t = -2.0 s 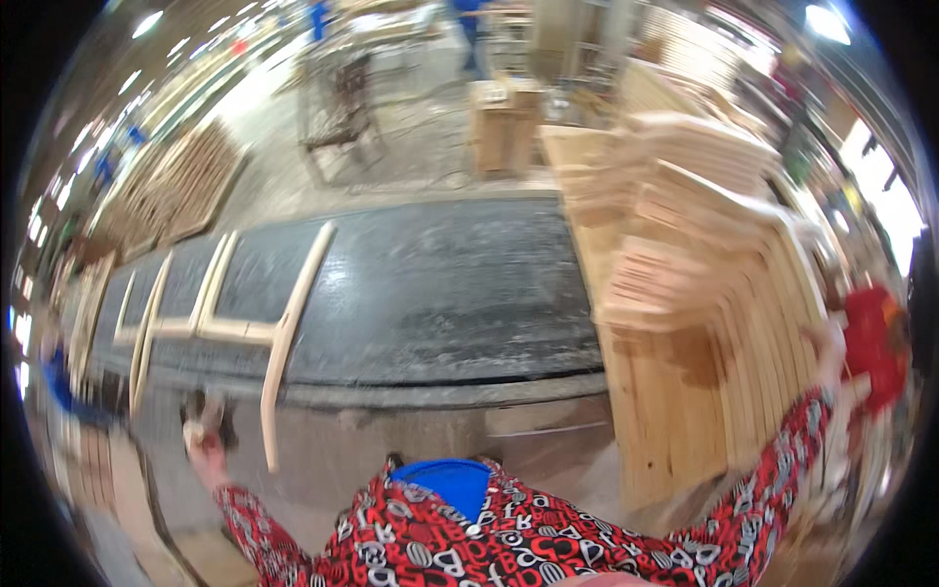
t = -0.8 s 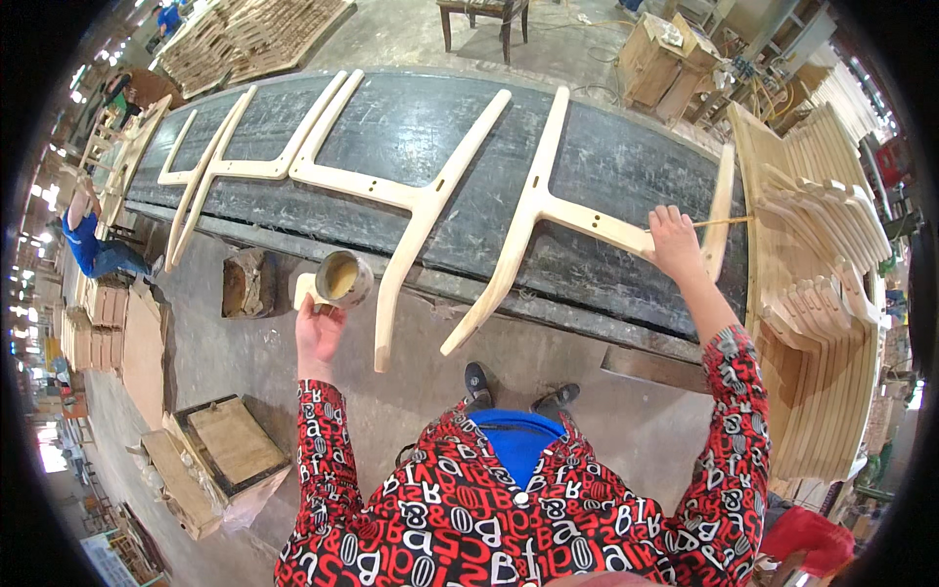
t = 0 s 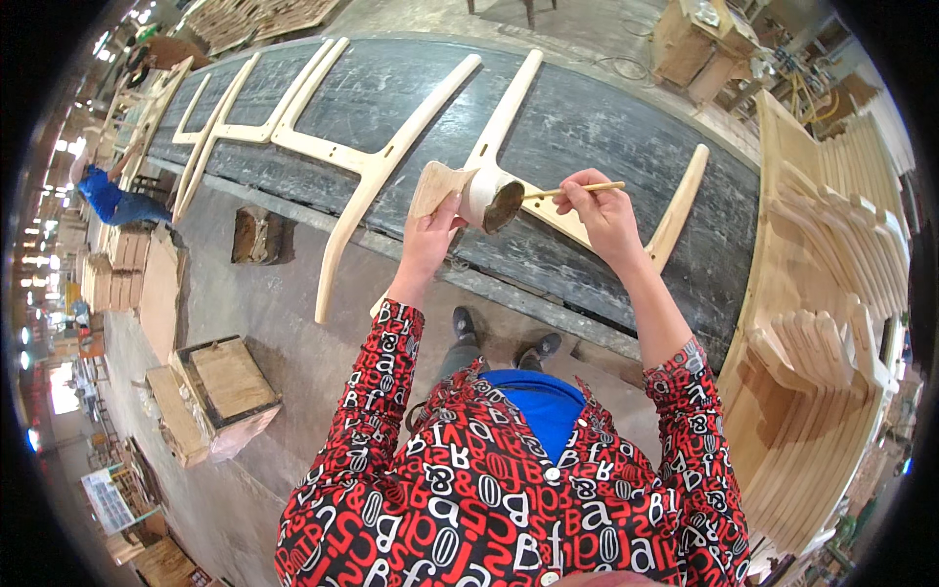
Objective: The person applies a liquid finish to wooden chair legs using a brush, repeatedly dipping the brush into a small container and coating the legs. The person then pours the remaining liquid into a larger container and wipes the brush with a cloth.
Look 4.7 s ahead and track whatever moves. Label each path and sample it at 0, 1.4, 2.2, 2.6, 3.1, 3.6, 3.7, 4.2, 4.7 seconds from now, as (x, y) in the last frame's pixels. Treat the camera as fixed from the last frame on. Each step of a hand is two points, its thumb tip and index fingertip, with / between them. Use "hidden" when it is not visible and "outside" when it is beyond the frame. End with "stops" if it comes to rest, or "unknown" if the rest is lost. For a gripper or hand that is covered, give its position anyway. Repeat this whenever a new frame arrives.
small glue cup with wooden handle: (483, 198) (460, 204) (461, 193) (457, 190) (478, 184) (456, 178) (460, 183) (424, 202) (427, 205)
thin wooden brush: (565, 191) (562, 205) (558, 204) (546, 202) (560, 198) (569, 169) (572, 170) (520, 171) (524, 150)
left hand: (450, 195)/(459, 184) (438, 171)/(436, 168) (430, 167)/(434, 164) (423, 166)/(431, 170) (441, 161)/(453, 167) (427, 164)/(435, 173) (425, 169)/(436, 178) (388, 198)/(397, 192) (389, 203)/(399, 196)
right hand: (570, 186)/(565, 190) (581, 190)/(569, 198) (574, 193)/(568, 199) (577, 187)/(566, 200) (584, 190)/(580, 199) (582, 160)/(582, 168) (576, 159)/(578, 167) (518, 167)/(527, 169) (518, 144)/(534, 147)

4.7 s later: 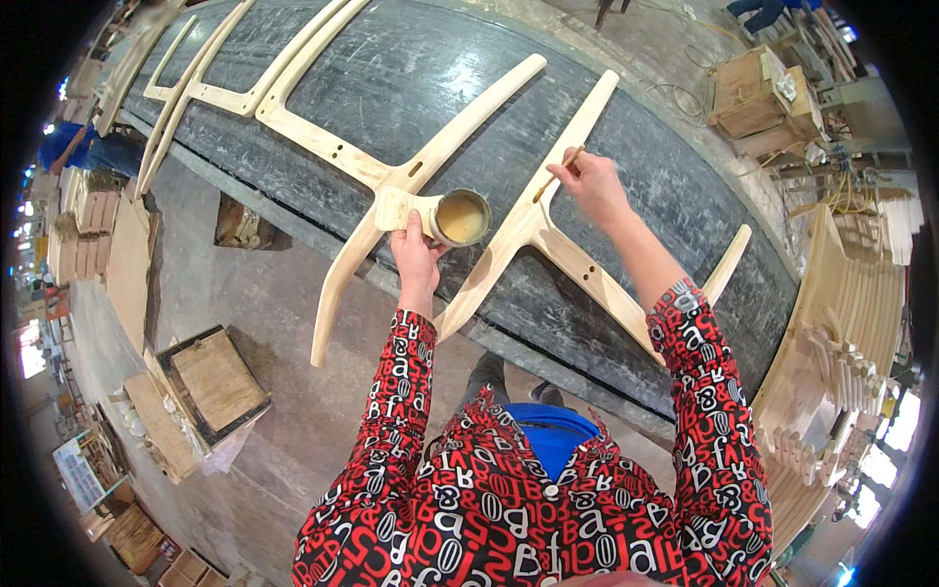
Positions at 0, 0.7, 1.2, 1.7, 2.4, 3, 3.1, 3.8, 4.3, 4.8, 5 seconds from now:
small glue cup with wooden handle: (452, 217) (451, 199) (483, 200) (513, 219) (477, 230) (473, 234) (472, 234) (491, 207) (524, 210) (554, 226) (557, 234)
thin wooden brush: (559, 173) (575, 171) (567, 207) (583, 232) (580, 226) (571, 216) (567, 219) (582, 205) (600, 232) (614, 258) (619, 259)
left hand: (413, 210)/(423, 204) (425, 192)/(436, 189) (456, 188)/(466, 186) (490, 207)/(498, 205) (452, 224)/(459, 222) (448, 229)/(456, 226) (447, 229)/(456, 226) (473, 196)/(479, 197) (503, 197)/(508, 196) (534, 213)/(540, 214) (536, 218)/(540, 218)
right hand: (554, 167)/(568, 172) (582, 165)/(582, 172) (588, 196)/(583, 203) (606, 219)/(602, 229) (577, 218)/(586, 224) (568, 212)/(577, 214) (567, 220)/(570, 220) (594, 199)/(588, 203) (618, 221)/(609, 231) (635, 255)/(629, 262) (643, 256)/(635, 265)

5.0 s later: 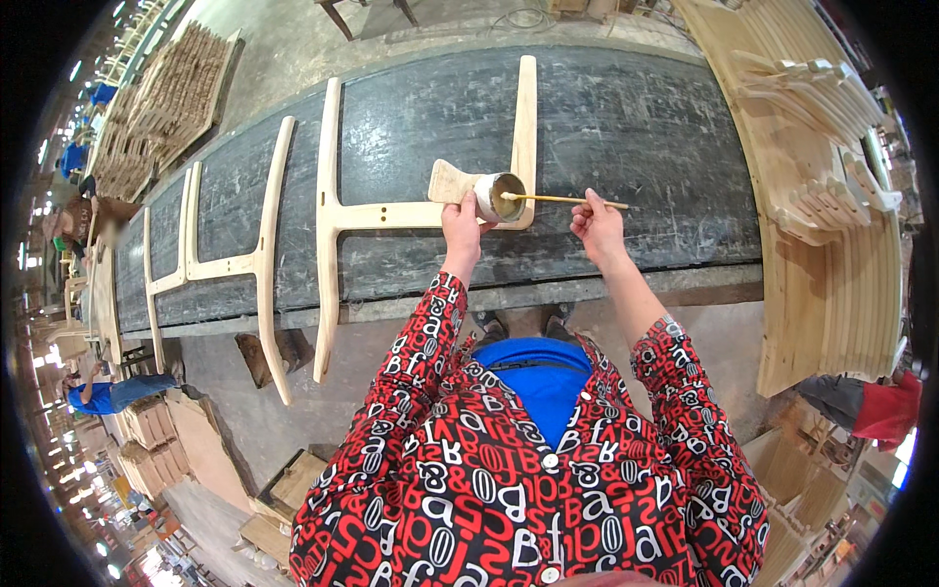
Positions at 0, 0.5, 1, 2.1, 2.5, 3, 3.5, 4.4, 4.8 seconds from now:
small glue cup with wooden handle: (494, 197) (451, 216) (450, 219) (450, 213) (429, 217) (409, 217) (425, 257) (424, 245) (413, 243)
thin wooden brush: (565, 200) (552, 201) (554, 188) (547, 190) (657, 121) hidden hidden hidden hidden
h-shaped wooden chair side frame: hidden hidden hidden hidden hidden (858, 112) (861, 108) (684, 156) (558, 239)
left hand: (467, 190)/(474, 187) (426, 216)/(433, 212) (427, 218)/(433, 212) (425, 210)/(433, 206) (405, 215)/(413, 214) (368, 260)/(369, 257) (404, 256)/(403, 248) (395, 257)/(400, 247) (386, 245)/(394, 237)
right hand: (589, 188)/(584, 200) (552, 191)/(559, 199) (553, 182)/(563, 187) (551, 196)/(548, 195) (657, 77)/(650, 93) unknown

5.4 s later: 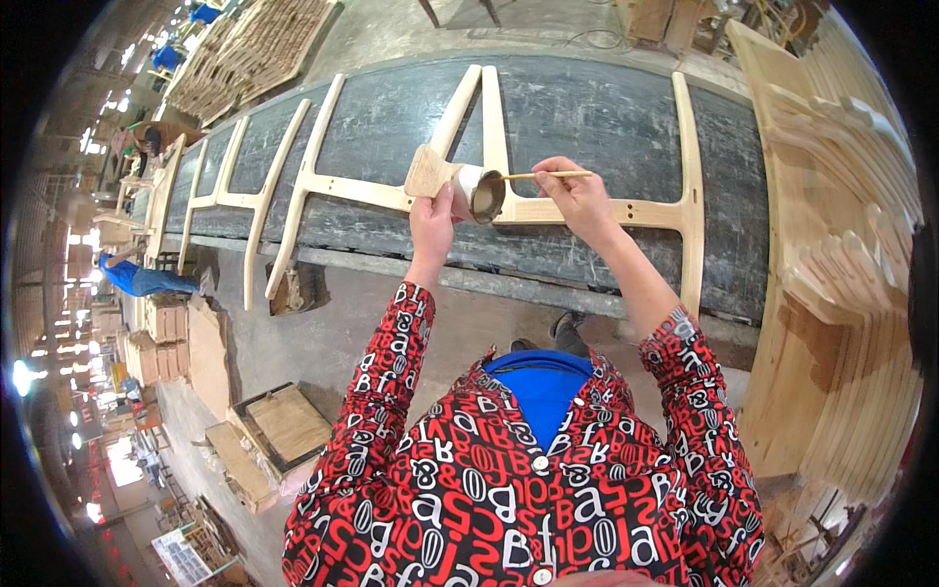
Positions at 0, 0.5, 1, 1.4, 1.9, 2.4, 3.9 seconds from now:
small glue cup with wooden handle: (471, 191) (475, 196) (493, 201) (484, 206) (476, 213) (473, 220) (503, 186)
thin wooden brush: (543, 175) (554, 195) (561, 198) (563, 193) (551, 197) (557, 177) (577, 193)
left hand: (448, 183)/(453, 177) (447, 190)/(451, 182) (465, 192)/(475, 190) (462, 198)/(467, 196) (452, 207)/(461, 203) (449, 216)/(456, 212) (481, 176)/(485, 170)
right hand: (543, 173)/(541, 176) (568, 177)/(560, 190) (578, 187)/(577, 196) (570, 179)/(573, 189) (549, 189)/(559, 193) (555, 170)/(564, 175) (590, 178)/(586, 190)

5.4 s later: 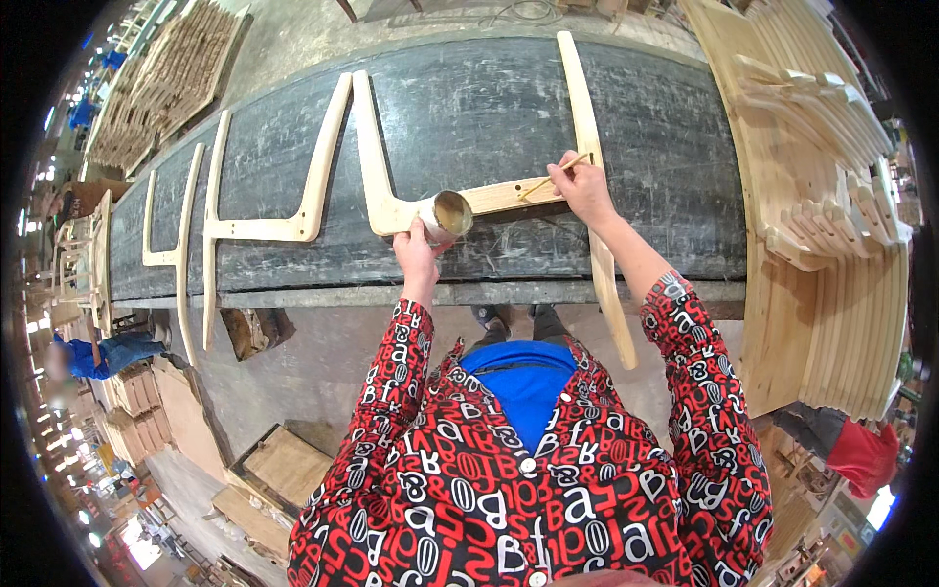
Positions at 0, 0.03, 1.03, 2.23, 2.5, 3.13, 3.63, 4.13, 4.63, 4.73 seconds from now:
small glue cup with wooden handle: (442, 217) (440, 218) (432, 217) (456, 163) (477, 152) (457, 164) (446, 178) (451, 176) (438, 178) (431, 170)
thin wooden brush: (555, 175) (551, 175) (537, 173) (542, 152) (557, 155) (547, 143) (518, 152) (546, 136) (573, 121) (616, 103)
left hand: (416, 217)/(421, 209) (415, 218)/(420, 210) (409, 219)/(413, 210) (431, 161)/(433, 155) (450, 149)/(451, 143) (437, 162)/(435, 155) (419, 178)/(424, 173) (425, 178)/(427, 169) (410, 180)/(418, 176) (403, 178)/(411, 176)
right hand: (548, 166)/(558, 175) (544, 167)/(555, 176) (543, 175)/(537, 180) (559, 140)/(555, 143) (575, 145)/(572, 154) (546, 131)/(556, 140) (512, 142)/(520, 138) (545, 138)/(555, 134) (576, 115)/(579, 119) (614, 74)/(618, 83)

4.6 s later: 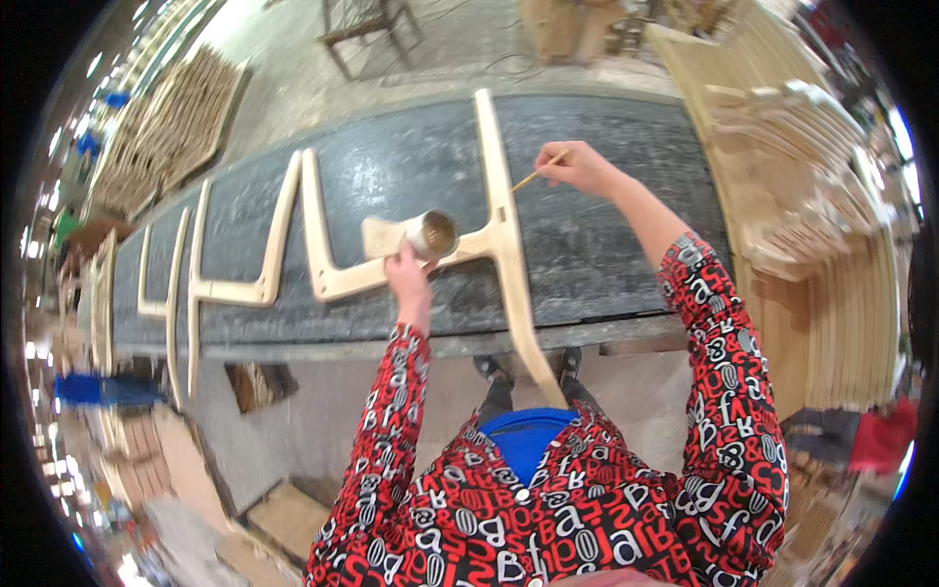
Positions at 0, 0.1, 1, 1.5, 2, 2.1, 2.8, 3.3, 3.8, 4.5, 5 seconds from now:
small glue cup with wooden handle: (425, 236) (419, 230) (379, 255) (386, 257) (342, 312) (347, 310) (441, 206) (441, 200) (439, 195) (432, 197) (425, 197)
thin wooden brush: (538, 172) (573, 150) hidden hidden (678, 150) (679, 141) (508, 184) (520, 195) (519, 194) (511, 190) (510, 188)
h-shaped wooden chair side frame: hidden hidden (883, 280) (810, 149) (616, 192) (612, 203) (592, 228) stops
left hand: (401, 238)/(407, 235) (394, 237)/(401, 236) (354, 270)/(355, 265) (360, 272)/(361, 263) (323, 323)/(325, 315) (328, 317)/(330, 309) (415, 202)/(421, 196) (416, 194)/(419, 189) (415, 192)/(416, 184) (407, 193)/(410, 187) (400, 198)/(403, 191)
right hand: (540, 166)/(543, 169) (567, 124)/(572, 132) (857, 296)/(872, 286) (838, 212)/(851, 193) (638, 202)/(636, 176) (627, 188)/(627, 164) (503, 180)/(503, 187) (534, 177)/(527, 189) (534, 179)/(532, 192) (526, 172)/(522, 185) (521, 177)/(519, 180)

